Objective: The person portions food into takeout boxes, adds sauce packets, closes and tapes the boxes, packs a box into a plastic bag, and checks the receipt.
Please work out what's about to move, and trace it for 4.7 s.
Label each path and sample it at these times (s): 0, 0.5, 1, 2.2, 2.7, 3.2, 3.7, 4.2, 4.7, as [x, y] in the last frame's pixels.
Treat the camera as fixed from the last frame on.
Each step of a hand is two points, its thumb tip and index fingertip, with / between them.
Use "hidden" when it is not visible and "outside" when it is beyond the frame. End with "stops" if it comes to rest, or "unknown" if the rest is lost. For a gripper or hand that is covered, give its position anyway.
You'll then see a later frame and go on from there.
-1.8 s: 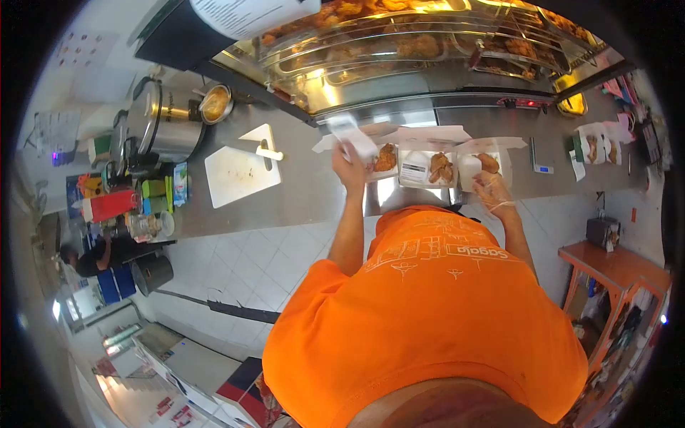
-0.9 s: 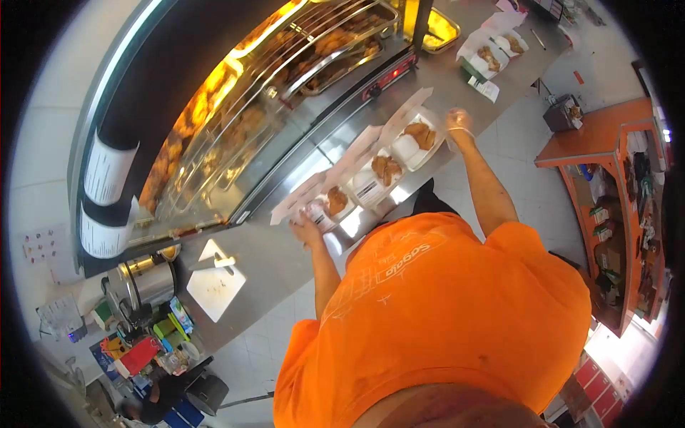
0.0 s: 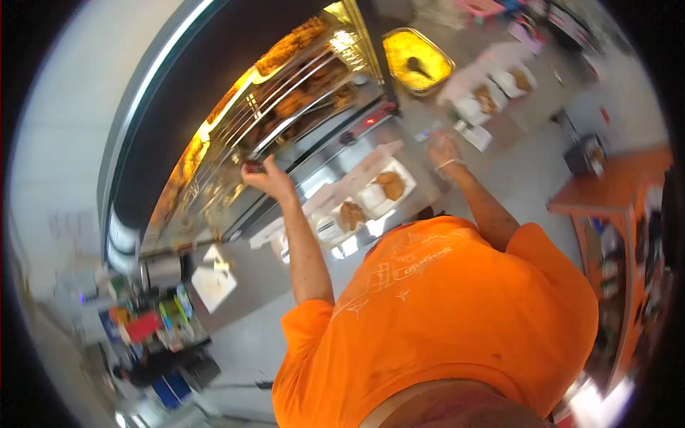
black serving spoon: [416, 67] [416, 67] [416, 67] [405, 57] [405, 70] [475, 69] [446, 41] [395, 65] [422, 59]
sliding glass warmer door: [230, 187] [296, 102] [307, 103] hidden hidden hidden hidden hidden hidden
left hand: [267, 156]/[249, 162] [386, 84]/[364, 69] [459, 138]/[452, 134] [433, 82]/[437, 91] [426, 83]/[431, 87] [428, 93]/[430, 96] [427, 89]/[428, 91] [420, 80]/[425, 85] [419, 88]/[426, 91]
right hand: [430, 147]/[432, 134] [472, 198]/[474, 193] [531, 199]/[531, 197] [409, 54]/[416, 56] [408, 60]/[410, 62] [478, 63]/[470, 59] [454, 39]/[444, 21] [399, 54]/[398, 54] [421, 48]/[423, 54]

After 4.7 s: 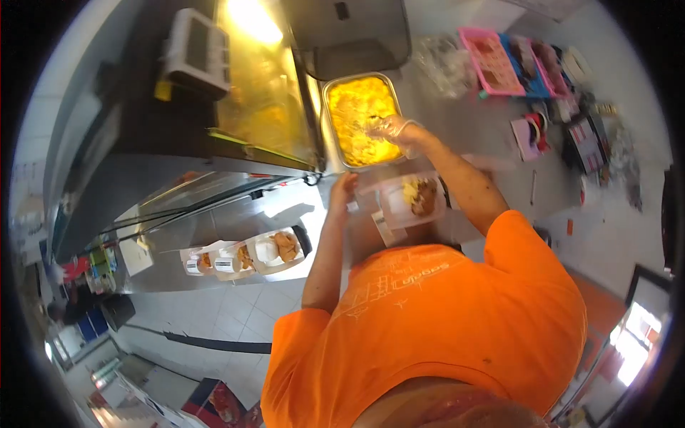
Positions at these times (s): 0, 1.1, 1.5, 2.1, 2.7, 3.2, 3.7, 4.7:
black serving spoon: [375, 131] [426, 129] [382, 143] stops
green sauce packet: hidden hidden hidden hidden hidden [446, 66] [428, 184] [409, 199]
left hand: [346, 173]/[356, 175] [339, 207]/[340, 199] [351, 235]/[349, 229] [452, 153]/[444, 148] [459, 80]/[441, 82] [469, 87]/[455, 79] [458, 184]/[454, 179] [470, 207]/[484, 186]
right hand: [368, 133]/[372, 135] [435, 144]/[437, 125] [442, 80]/[442, 80] [473, 53]/[473, 45] [448, 71]/[442, 67] [472, 67]/[466, 61] [501, 198]/[490, 181] [477, 236]/[482, 212]

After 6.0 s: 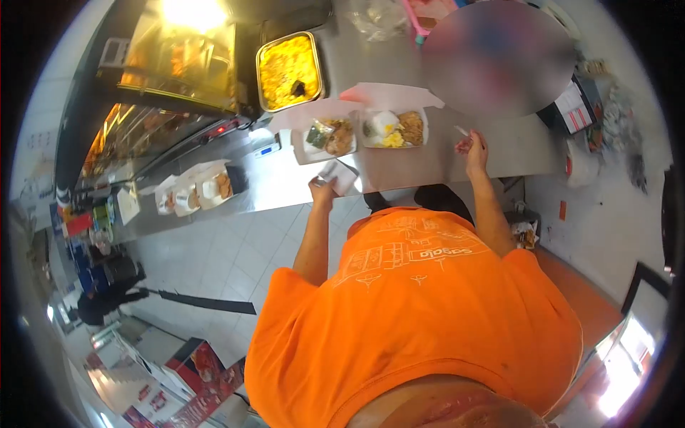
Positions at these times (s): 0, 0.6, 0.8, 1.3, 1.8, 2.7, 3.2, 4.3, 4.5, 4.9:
red takeout box: [394, 126] [394, 126] [394, 126] [394, 126] [394, 126] [394, 126] [394, 126] [413, 107] [417, 104] [419, 107]
white order receipt: [338, 177] [472, 134] stops
pen: [463, 133] [490, 152] [485, 148] [486, 141] [471, 148] stops
red sauce packet: hidden hidden hidden hidden hidden [526, 24] [423, 125] [335, 138] stops
left hand: [336, 178]/[320, 173] [477, 139]/[468, 124] [475, 153]/[471, 133] [475, 154]/[471, 132] [473, 147]/[464, 125] [464, 131]/[454, 116] [434, 103]/[429, 98] [397, 102]/[385, 95] [394, 91]/[385, 98] [393, 96]/[390, 110]
right hand: [473, 133]/[466, 131] [499, 157]/[496, 151] [495, 156]/[493, 149] [500, 150]/[497, 142] [502, 100]/[497, 91] [526, 13]/[530, 13] [464, 108]/[454, 104] [437, 124]/[423, 104] [448, 97]/[446, 82] [454, 101]/[449, 95]

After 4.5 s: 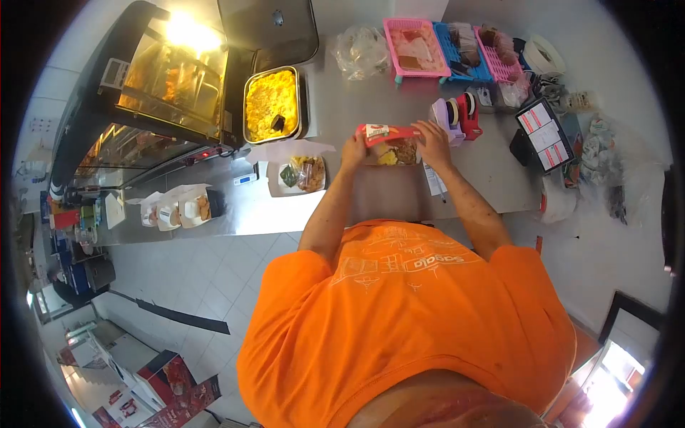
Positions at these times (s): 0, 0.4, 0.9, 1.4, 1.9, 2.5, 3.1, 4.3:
red takeout box: [389, 144] [390, 147] [391, 151] [392, 152] [394, 160] [395, 163] [402, 163] [386, 149]
left hand: [364, 132]/[357, 138] [363, 136]/[361, 149] [377, 147]/[357, 140] [371, 152]/[370, 149] [370, 157]/[372, 162] [383, 175]/[385, 146] [400, 193]/[410, 174] [399, 171]/[371, 142]
right hand: [415, 140]/[413, 125] [421, 143]/[417, 137] [412, 153]/[425, 133] [420, 138]/[416, 139] [422, 142]/[417, 145] [421, 161]/[415, 141] [453, 149]/[454, 141] [415, 157]/[416, 157]

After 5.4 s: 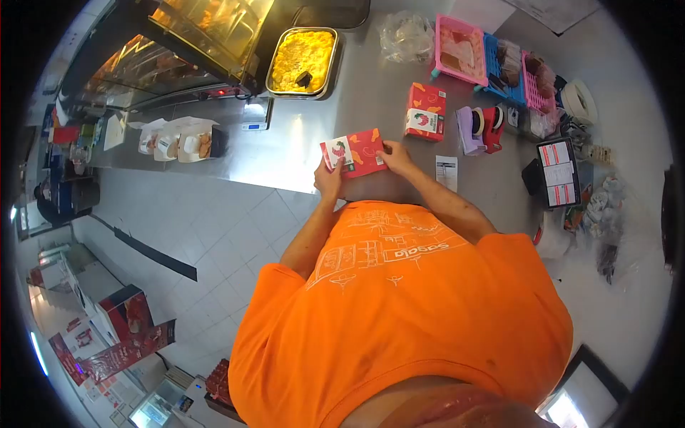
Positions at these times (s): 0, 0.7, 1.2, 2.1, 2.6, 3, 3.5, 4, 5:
red takeout box: [354, 154] [361, 160] [361, 159] [402, 181] [418, 172] [455, 169] [435, 109] stops
white order receipt: [446, 173] [446, 173] [446, 173] [446, 173] [446, 173] [446, 173] [446, 173] [446, 173] [441, 105]
pen: [444, 178] [444, 178] [444, 178] [444, 178] [444, 178] [444, 178] [442, 189] [429, 187] [429, 187]
left hand: [344, 159]/[333, 154] [334, 162]/[333, 154] [352, 182]/[370, 161] [397, 208]/[403, 189] [421, 198]/[422, 173] [460, 181]/[452, 152] [446, 115]/[422, 99] [428, 104]/[414, 94] [421, 117]/[416, 108]
right hand: [376, 151]/[383, 141] [388, 150]/[390, 143] [390, 172]/[378, 158] [485, 145]/[482, 143] [465, 170]/[461, 172] [458, 173]/[464, 180] [457, 185]/[461, 183] [454, 177]/[459, 177] [450, 113]/[454, 111]

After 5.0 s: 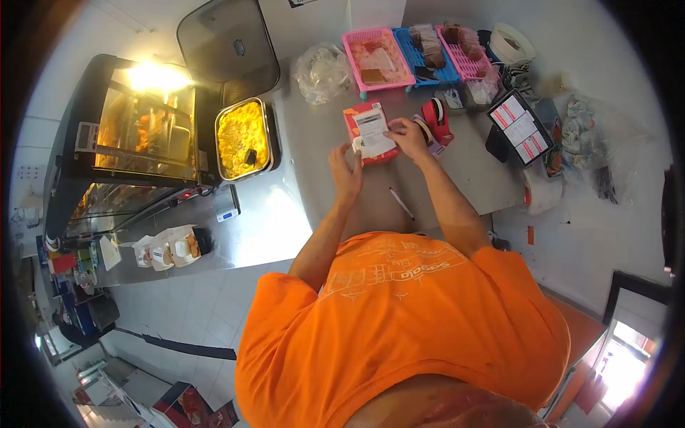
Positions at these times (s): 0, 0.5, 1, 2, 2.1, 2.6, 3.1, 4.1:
purple tape dispenser: [427, 135] [422, 139] [413, 131] [414, 135] [412, 133] stops
left hand: [359, 154]/[352, 147] [371, 153]/[369, 140] [362, 149]/[363, 133] [371, 152]/[362, 134] [371, 152]/[362, 134] [371, 152]/[362, 131] [371, 138]/[364, 110] [372, 163]/[365, 130]
right hand: [385, 136]/[390, 130] [431, 159]/[443, 151] [426, 141]/[424, 141] [418, 164]/[418, 170] [406, 140]/[405, 147] [381, 128]/[394, 127] [418, 146]/[416, 147] [382, 159]/[399, 168]

